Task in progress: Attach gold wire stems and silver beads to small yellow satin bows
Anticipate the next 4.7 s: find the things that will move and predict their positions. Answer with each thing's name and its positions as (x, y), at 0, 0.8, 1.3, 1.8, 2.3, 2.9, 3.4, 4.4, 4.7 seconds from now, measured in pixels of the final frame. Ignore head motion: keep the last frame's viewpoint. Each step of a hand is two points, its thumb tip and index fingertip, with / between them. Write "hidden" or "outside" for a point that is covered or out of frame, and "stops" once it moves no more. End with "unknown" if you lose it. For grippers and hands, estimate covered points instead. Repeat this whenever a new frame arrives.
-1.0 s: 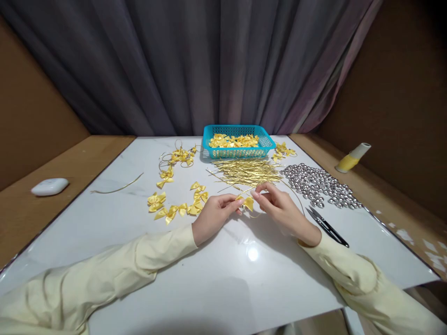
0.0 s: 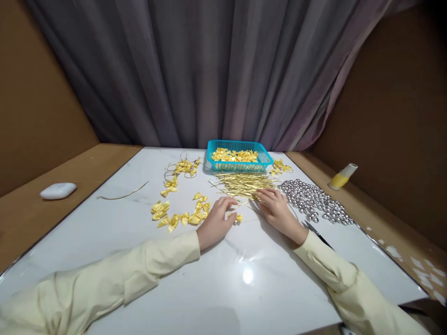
thin gold wire stem: hidden hidden hidden hidden (260, 181) (234, 208) (241, 208) (245, 242) (247, 242)
left hand: (234, 212)/(239, 206) (242, 236)/(249, 238) (235, 207)/(241, 204) (236, 207)/(241, 207) (236, 209)/(242, 203) (236, 201)/(238, 211) (236, 205)/(239, 201) (245, 241)/(228, 254) (243, 244)/(234, 258)
right hand: (262, 203)/(252, 195) (262, 183)/(257, 185) (256, 191)/(248, 185) (262, 186)/(255, 177) (260, 180)/(256, 181) (240, 219)/(237, 207) (245, 207)/(246, 216) (254, 247)/(263, 251) (253, 246)/(260, 249)

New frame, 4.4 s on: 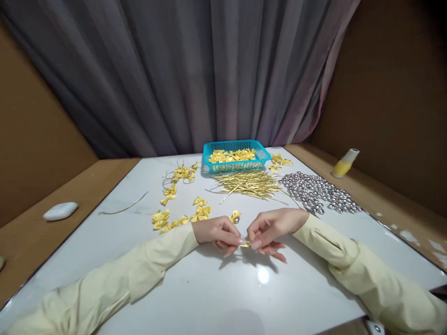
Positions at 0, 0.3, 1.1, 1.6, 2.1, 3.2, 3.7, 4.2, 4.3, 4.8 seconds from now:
thin gold wire stem: (245, 245) (248, 244) (247, 246) (248, 244) (248, 246) (244, 235) (243, 233) (243, 229) (242, 230) (246, 232)
left hand: (245, 243)/(229, 259) (244, 247)/(236, 262) (246, 243)/(245, 259) (246, 243)/(245, 260) (247, 244)/(250, 258) (238, 220)/(245, 229) (237, 220)/(245, 228) (241, 207)/(243, 218) (237, 203)/(236, 208) (239, 224)/(234, 218)
right hand: (255, 249)/(265, 252) (253, 248)/(262, 250) (252, 249)/(255, 263) (255, 247)/(258, 259) (255, 250)/(263, 260) (254, 229)/(247, 225) (254, 225)/(246, 220) (260, 221)/(252, 222) (260, 220)/(254, 224) (261, 221)/(254, 228)

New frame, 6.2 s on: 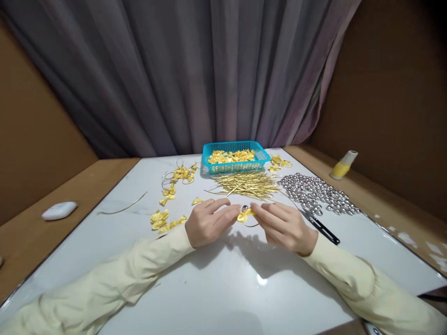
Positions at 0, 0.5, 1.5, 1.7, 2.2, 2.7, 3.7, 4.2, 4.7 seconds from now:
thin gold wire stem: (251, 225) (254, 231) (247, 232) (246, 235) (246, 239) (244, 235) (242, 229) (240, 223) (240, 223)
left hand: (235, 216)/(240, 211) (243, 231)/(251, 212) (242, 218)/(239, 232) (244, 219)/(239, 233) (244, 225)/(240, 234) (243, 222)/(240, 232) (241, 220)/(244, 225) (241, 213)/(240, 221) (238, 213)/(238, 222)
right hand: (265, 223)/(253, 220) (263, 224)/(252, 224) (248, 224)/(245, 232) (250, 223)/(246, 230) (252, 224)/(247, 233) (249, 222)/(246, 227) (243, 228)/(259, 235) (248, 220)/(256, 227) (242, 217)/(247, 221)

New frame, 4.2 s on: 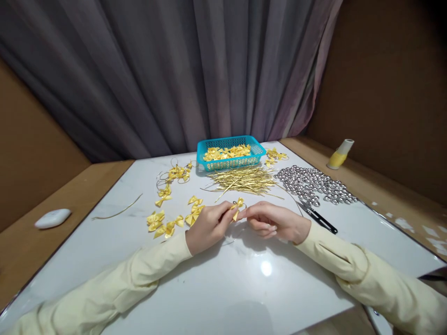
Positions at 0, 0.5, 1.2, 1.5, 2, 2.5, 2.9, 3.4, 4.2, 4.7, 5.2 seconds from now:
yellow satin bow with silver bead: (237, 207) (236, 207) (234, 211) (235, 215) (238, 220) (238, 220) (239, 220) (241, 225) (237, 215) (241, 223) (238, 217)
thin gold wire stem: (235, 221) (235, 221) (238, 222) (239, 216) (239, 235) (239, 236) (239, 239) (242, 236) (240, 227) (242, 234) (239, 231)
left hand: (235, 211)/(235, 219) (233, 211)/(233, 220) (233, 215)/(231, 226) (234, 219)/(231, 229) (235, 223)/(234, 233) (236, 224)/(234, 231) (236, 225)/(233, 233) (241, 223)/(238, 234) (237, 212)/(237, 223) (240, 221)/(238, 231) (237, 217)/(233, 229)
right hand: (243, 217)/(251, 224) (236, 215)/(242, 219) (243, 218)/(259, 224) (248, 206)/(254, 218) (253, 194)/(252, 202) (247, 215)/(250, 218) (250, 233)/(254, 239) (246, 212)/(249, 221) (248, 222)/(253, 232) (248, 223)/(251, 231) (247, 231)/(252, 239)

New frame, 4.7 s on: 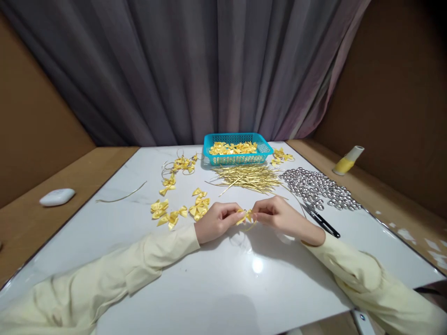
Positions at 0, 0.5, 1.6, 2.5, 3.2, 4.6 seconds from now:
yellow satin bow with silver bead: (246, 217) (244, 211) (240, 205) (232, 193) (231, 193) (240, 196)
thin gold wire stem: (247, 228) (244, 224) (241, 219) (233, 196) (232, 196) (238, 200)
left hand: (246, 214)/(243, 224) (243, 211)/(238, 222) (239, 205)/(238, 214) (233, 190)/(230, 200) (232, 191)/(229, 201) (238, 194)/(241, 204)
right hand: (253, 218)/(256, 226) (252, 225)/(257, 233) (247, 218)/(250, 228) (252, 230)/(240, 232) (244, 234)/(240, 234) (254, 206)/(252, 214)

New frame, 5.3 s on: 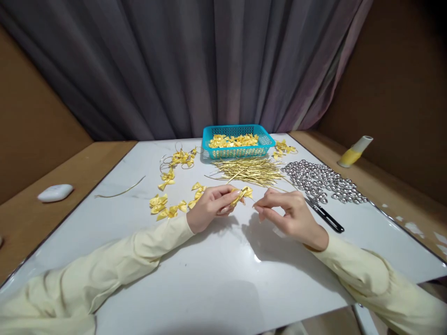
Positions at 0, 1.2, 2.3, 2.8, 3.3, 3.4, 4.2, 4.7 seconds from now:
yellow satin bow with silver bead: (242, 195) (246, 198) (245, 200) (247, 204) (248, 204) (248, 204) (249, 208) (251, 213)
thin gold wire stem: (240, 198) (239, 202) (239, 211) (252, 214) (251, 213) (251, 213) (247, 218) (245, 232)
left hand: (241, 192)/(243, 204) (242, 197)/(241, 207) (242, 198)/(239, 211) (246, 204)/(243, 216) (245, 205)/(243, 216) (245, 206)/(243, 217) (245, 210)/(246, 220) (244, 219)/(248, 224)
right hand: (262, 209)/(257, 219) (260, 212)/(258, 223) (255, 213)/(258, 223) (254, 212)/(254, 219) (255, 212)/(255, 219) (256, 214)/(255, 220) (259, 218)/(257, 226) (262, 221)/(258, 231)

